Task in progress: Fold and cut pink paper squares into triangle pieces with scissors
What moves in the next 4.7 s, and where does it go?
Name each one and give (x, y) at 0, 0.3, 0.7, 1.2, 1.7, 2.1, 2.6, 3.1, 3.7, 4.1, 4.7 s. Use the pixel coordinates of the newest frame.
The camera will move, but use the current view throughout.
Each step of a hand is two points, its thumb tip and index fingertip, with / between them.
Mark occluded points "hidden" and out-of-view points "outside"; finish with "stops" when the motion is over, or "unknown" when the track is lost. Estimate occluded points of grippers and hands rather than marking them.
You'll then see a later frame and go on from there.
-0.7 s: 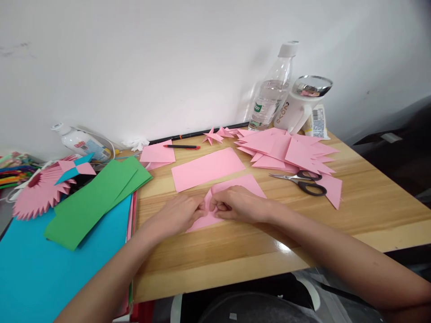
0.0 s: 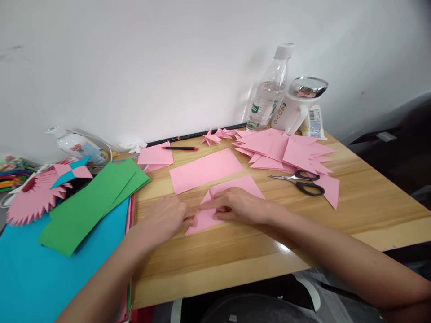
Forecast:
left hand: (195, 220)/(185, 229) (193, 221)/(182, 232) (179, 234)/(171, 245) (203, 215)/(195, 223) (207, 209)/(209, 196) (208, 207)/(215, 198) (208, 213)/(210, 212) (210, 217)/(217, 213) (208, 215)/(210, 213) (211, 214)/(211, 216) (214, 217)/(213, 219)
right hand: (217, 215)/(201, 212) (217, 215)/(205, 215) (217, 215)/(216, 213) (215, 217)/(214, 207) (217, 217)/(204, 189) (215, 201)/(210, 193) (236, 198)/(227, 183) (234, 200)/(228, 183) (234, 223)/(220, 212) (228, 216)/(218, 201) (225, 220)/(213, 205)

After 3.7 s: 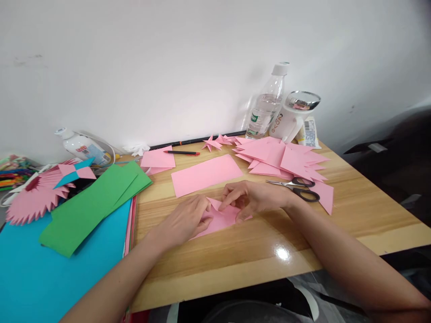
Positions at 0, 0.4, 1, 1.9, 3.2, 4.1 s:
left hand: (209, 218)/(210, 216) (212, 217)/(211, 219) (214, 219)/(213, 222) (218, 220)/(212, 223) (219, 224)/(211, 224) (219, 222)/(220, 214)
right hand: (234, 226)/(220, 215) (228, 219)/(218, 204) (226, 222)/(214, 208) (225, 221)/(213, 206) (229, 219)/(216, 209) (235, 219)/(234, 214)

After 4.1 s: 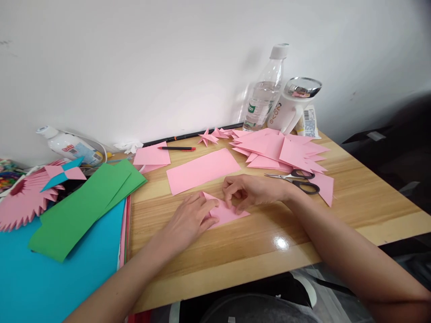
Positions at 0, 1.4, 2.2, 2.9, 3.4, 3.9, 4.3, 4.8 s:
pink paper with folded corners: (217, 212) (221, 203) (221, 202) (221, 202) (221, 201) (221, 201) (219, 205) (213, 206)
left hand: (217, 220)/(218, 211) (215, 212)/(222, 209) (215, 211)/(227, 208) (215, 213)/(224, 212) (218, 215)/(223, 211) (219, 215)/(223, 211) (218, 217)/(223, 213) (219, 217)/(221, 216)
right hand: (232, 216)/(232, 211) (237, 214)/(227, 208) (239, 212)/(230, 209) (240, 212)/(232, 211) (241, 210)/(233, 210) (242, 208)/(234, 210) (240, 207)/(232, 214) (214, 243)/(213, 208)

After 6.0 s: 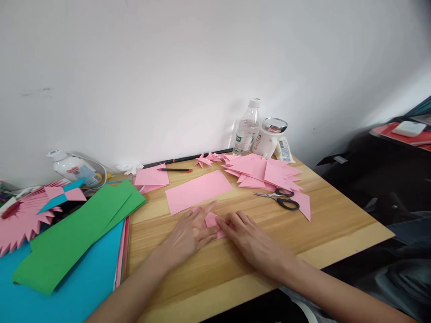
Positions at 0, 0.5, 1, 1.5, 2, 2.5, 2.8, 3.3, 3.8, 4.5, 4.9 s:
pink paper with folded corners: (211, 223) (210, 223) (211, 224) (200, 235) (200, 235) (200, 235) (200, 235) (200, 235) (200, 235) (226, 193) (267, 168)
green paper strips: (79, 232) (79, 232) (79, 232) (76, 236) (80, 234) (108, 252) (106, 262) (81, 277) (54, 296) stops
black smartphone: hidden hidden hidden hidden (12, 287) (12, 287) (61, 230) (32, 238) (57, 242) (55, 254) (61, 245)
left hand: (215, 236)/(222, 233) (216, 236)/(223, 233) (217, 238)/(221, 233) (137, 218)/(127, 195) (121, 218)/(123, 206) (135, 225)/(133, 227) (84, 223)/(42, 221) (72, 220)/outside (90, 224)/(14, 216) (115, 218)/(95, 200) (175, 210)/(178, 205)
right hand: (231, 235)/(217, 225) (227, 226)/(211, 221) (222, 227)/(208, 217) (234, 225)/(218, 214) (236, 224)/(221, 215) (157, 220)/(166, 207) (145, 226)/(159, 202) (131, 229)/(139, 210) unknown

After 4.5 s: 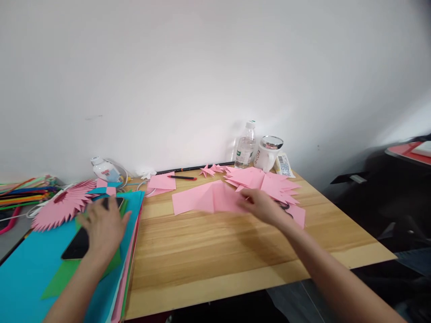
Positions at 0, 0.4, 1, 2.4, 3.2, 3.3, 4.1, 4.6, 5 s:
pink paper with folded corners: (222, 198) (263, 179) (268, 183) stops
pink paper rectangle: (192, 200) (192, 200) (197, 193) (204, 189) (207, 197) (191, 224) (184, 194) (175, 190) (169, 188)
pink paper rectangle: hidden hidden (192, 206) (199, 203) (197, 198) (191, 196) (204, 191) stops
black-handled scissors: (286, 207) (286, 207) (286, 207) (286, 207) (286, 207) (286, 207) (268, 206) (245, 198) (218, 188)
left hand: (132, 210)/(121, 195) (179, 210)/(183, 206) (177, 202)/(180, 204) (171, 192)/(162, 179) (188, 204)/(196, 209) (186, 210)/(196, 214) (182, 202)/(181, 194) (177, 198)/(180, 197) (173, 197)/(175, 196)
right hand: (241, 201)/(244, 207) (260, 173)/(257, 169) (225, 177)/(210, 185) (229, 181)/(230, 181) (230, 191)/(235, 194) (223, 190)/(231, 193) (279, 210)/(264, 205) unknown

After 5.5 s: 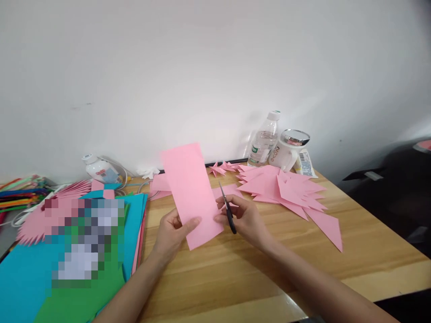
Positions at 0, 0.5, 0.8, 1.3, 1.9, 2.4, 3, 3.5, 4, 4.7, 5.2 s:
pink paper rectangle: (192, 193) (170, 194) (160, 186) (176, 198) (176, 198) (178, 199) (180, 199) (181, 199) (186, 204) stops
black-handled scissors: (228, 210) (219, 224) (219, 228) (223, 226) stops
left hand: (200, 219)/(198, 210) (177, 202)/(181, 206) (177, 205)/(180, 212) (188, 211)/(184, 206) (191, 214)/(185, 208) (188, 210)/(184, 211) (188, 208)/(183, 209) (190, 208)/(181, 206) (193, 213)/(185, 207) stops
right hand: (214, 222)/(216, 206) (216, 228)/(205, 224) (216, 229)/(205, 231) (216, 238)/(210, 229) (215, 236)/(211, 229) (215, 237)/(212, 231) (214, 235)/(215, 232) (213, 238)/(216, 234) stops

